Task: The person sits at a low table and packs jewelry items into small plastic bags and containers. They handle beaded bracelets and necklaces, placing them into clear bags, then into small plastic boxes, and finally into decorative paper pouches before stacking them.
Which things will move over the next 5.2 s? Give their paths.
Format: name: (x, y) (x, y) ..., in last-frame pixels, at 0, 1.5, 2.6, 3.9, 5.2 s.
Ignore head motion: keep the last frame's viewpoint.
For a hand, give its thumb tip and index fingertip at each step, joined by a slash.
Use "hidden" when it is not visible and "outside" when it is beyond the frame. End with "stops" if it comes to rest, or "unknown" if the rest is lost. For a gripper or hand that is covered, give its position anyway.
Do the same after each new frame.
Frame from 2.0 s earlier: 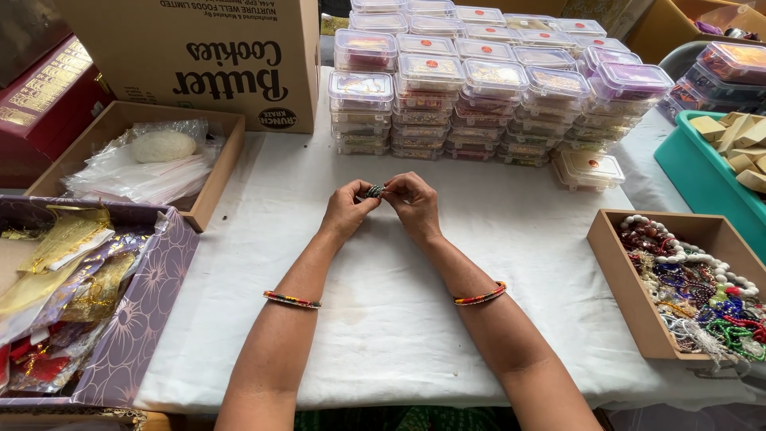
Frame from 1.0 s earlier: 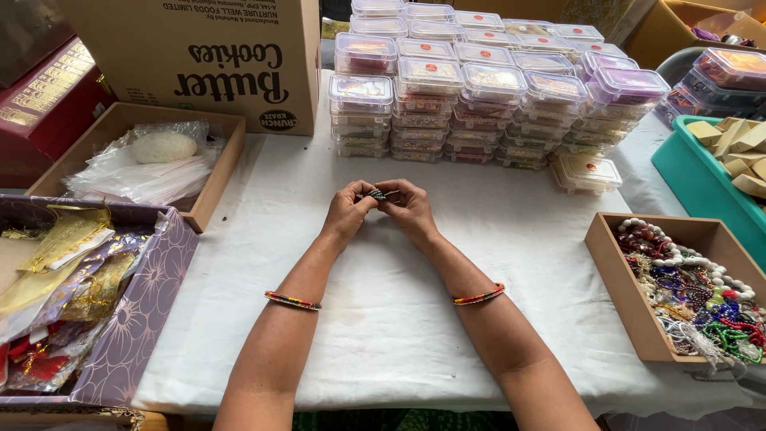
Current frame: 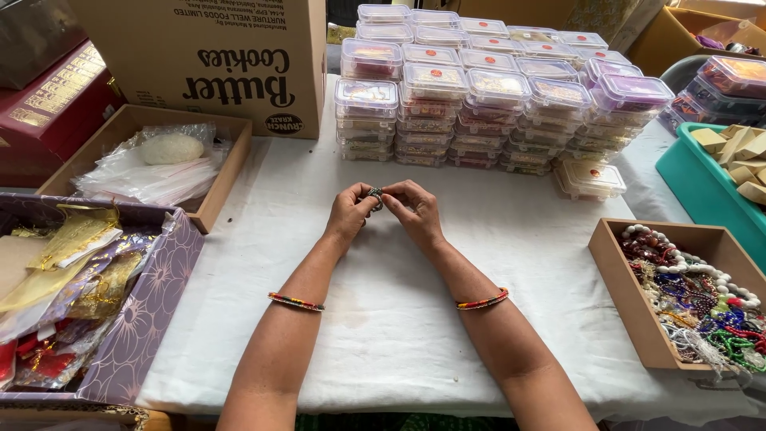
left hand: (376, 196)/(379, 198) (376, 188)/(369, 175) (226, 117)/(228, 111) (144, 134)/(145, 139) (156, 142)/(172, 136)
right hand: (383, 199)/(383, 193) (387, 189)/(386, 184) (376, 193)/(369, 186) stops

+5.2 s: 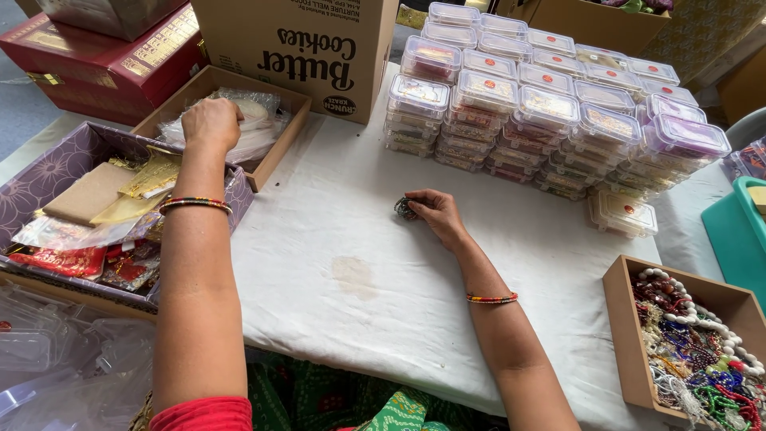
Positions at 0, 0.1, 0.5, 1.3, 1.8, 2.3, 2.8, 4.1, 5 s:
coiled dark green bead strand: (405, 208) (405, 209) (404, 207) (421, 198) (421, 206) (416, 208) (411, 206) stops
small clear zip bag: hidden hidden hidden (399, 192) (404, 187) (407, 188) (404, 203) (425, 179) (435, 187)
left hand: (227, 121)/(241, 117) (226, 119)/(238, 113) (229, 101)/(233, 108) (399, 184)/(404, 188) (401, 193)/(401, 179) (396, 185)/(397, 187) (403, 208)/(415, 197) (411, 190)/(410, 185) (405, 179)/(411, 178)
right hand: (410, 202)/(405, 195) (410, 202)/(405, 195) (409, 202)/(404, 194) (428, 194)/(425, 185) (426, 207)/(417, 190) (427, 209)/(413, 197) (416, 204)/(410, 200) (431, 198)/(432, 189) (441, 194)/(444, 185)

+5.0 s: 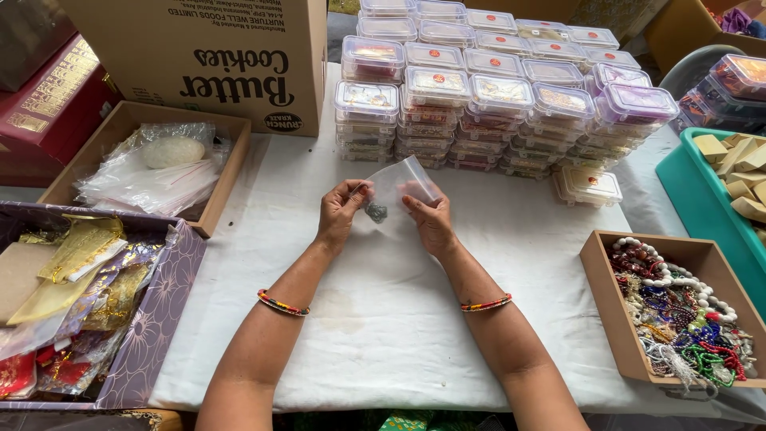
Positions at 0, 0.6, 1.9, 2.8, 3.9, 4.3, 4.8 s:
coiled dark green bead strand: (376, 212) (368, 224) (351, 207) (375, 210) (386, 221) (378, 207) (378, 207)
small clear zip bag: (397, 192) (391, 206) (385, 201) (391, 195) (394, 204) (379, 198) (373, 201)
left hand: (365, 189)/(371, 186) (376, 207)/(377, 202) (351, 197)/(362, 195) (375, 210)/(367, 206) (394, 229)/(396, 210) (376, 210)/(383, 192) (372, 208)/(370, 199)
right hand: (406, 199)/(407, 188) (407, 195)/(407, 185) (419, 200)/(410, 189) (412, 190)/(416, 176) (405, 194)/(419, 172) (388, 214)/(381, 210) (389, 208)/(382, 203)

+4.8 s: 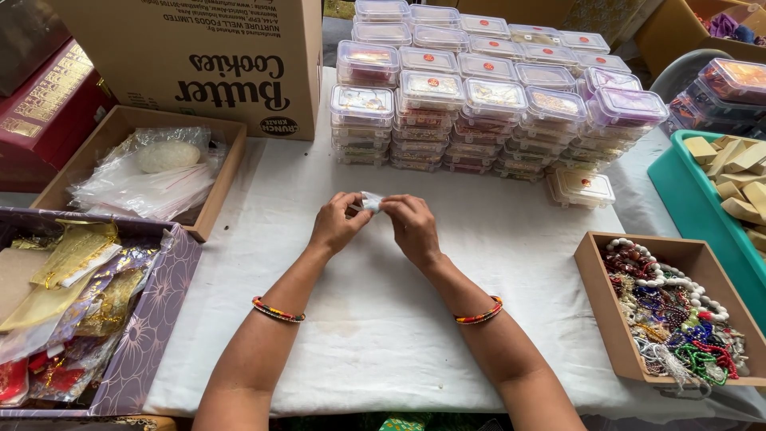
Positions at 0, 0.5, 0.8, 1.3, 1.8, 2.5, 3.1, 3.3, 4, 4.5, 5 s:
small clear zip bag: (371, 202) (374, 207) (377, 209) (377, 211) (374, 213) (376, 219) (373, 222) (375, 222) (384, 208) stops
gold organza drawstring pouch: (78, 251) (78, 251) (78, 251) (78, 251) (78, 251) (71, 252) (66, 253) (75, 257) (371, 187) (373, 185) (367, 189)
left hand: (370, 210)/(368, 201) (371, 206)/(358, 186) (377, 212)/(365, 185) (374, 210)/(361, 183) (374, 214)/(362, 185) (145, 232)/(103, 171) (66, 279)/(66, 244) (78, 227)/(77, 216) (353, 198)/(363, 194) (367, 203)/(373, 195) (367, 203)/(372, 187)
right hand: (387, 210)/(380, 205) (391, 205)/(396, 200) (390, 205)/(393, 185) (391, 210)/(393, 208) (385, 211)/(393, 201) (391, 214)/(397, 213) (386, 215)/(394, 216) (387, 215)/(395, 216) (399, 202)/(406, 198) (398, 205)/(403, 199) (399, 207)/(402, 203)

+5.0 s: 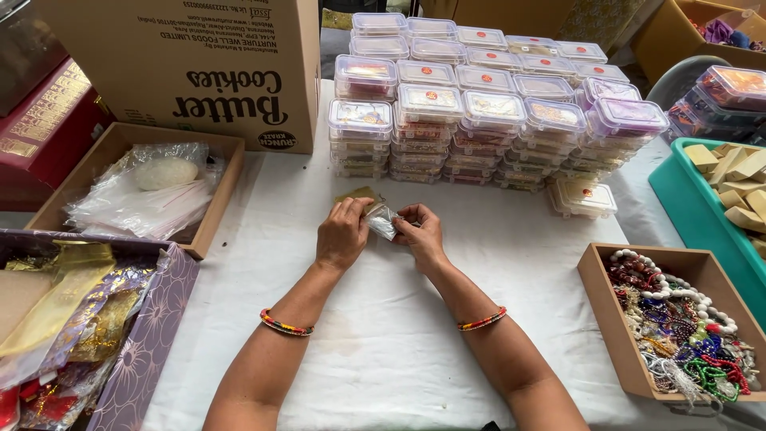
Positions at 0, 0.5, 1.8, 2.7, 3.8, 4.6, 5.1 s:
small clear zip bag: (382, 223) (389, 212) (388, 212) (379, 208) hidden hidden hidden
gold organza drawstring pouch: (363, 201) (365, 194) (376, 185) (376, 199) (377, 209) (386, 217) (388, 218)
left hand: (363, 215)/(367, 199) (373, 228)/(383, 214) (369, 205)/(366, 188) (386, 216)/(381, 208) (383, 224)/(349, 185) (370, 232)/(371, 224) (376, 219)/(376, 212)
right hand: (395, 218)/(398, 214) (397, 211)/(401, 210) (401, 211)/(403, 208) (398, 214)/(402, 206) (400, 223)/(397, 212) (395, 233)/(394, 225) (382, 227)/(390, 207)

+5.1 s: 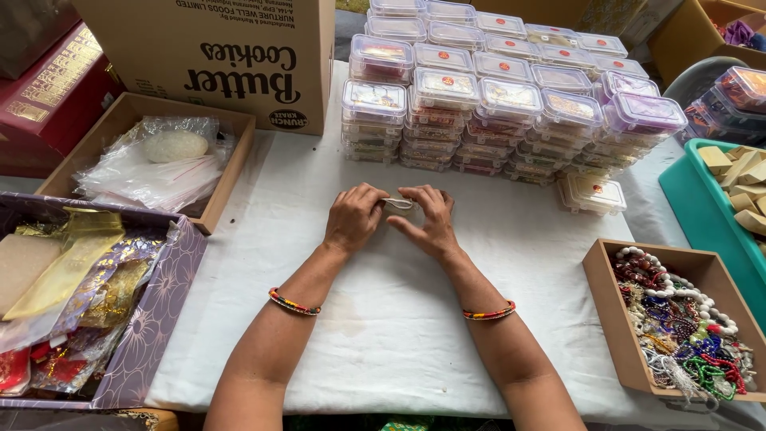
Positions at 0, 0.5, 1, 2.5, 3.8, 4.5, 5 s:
gold organza drawstring pouch: (396, 206) (395, 214) (384, 212) (382, 220) (382, 222) (385, 215) (387, 215)
left hand: (384, 206)/(384, 199) (390, 204)/(388, 201) (378, 203)/(368, 195) (378, 204)/(382, 179) (382, 214)/(379, 190) (386, 208)/(383, 201) (385, 205)/(387, 196)
right hand: (391, 215)/(400, 195) (404, 205)/(404, 198) (412, 201)/(414, 193) (385, 213)/(387, 207) (395, 212)/(397, 193) (395, 209)/(394, 206) (398, 206)/(397, 201)

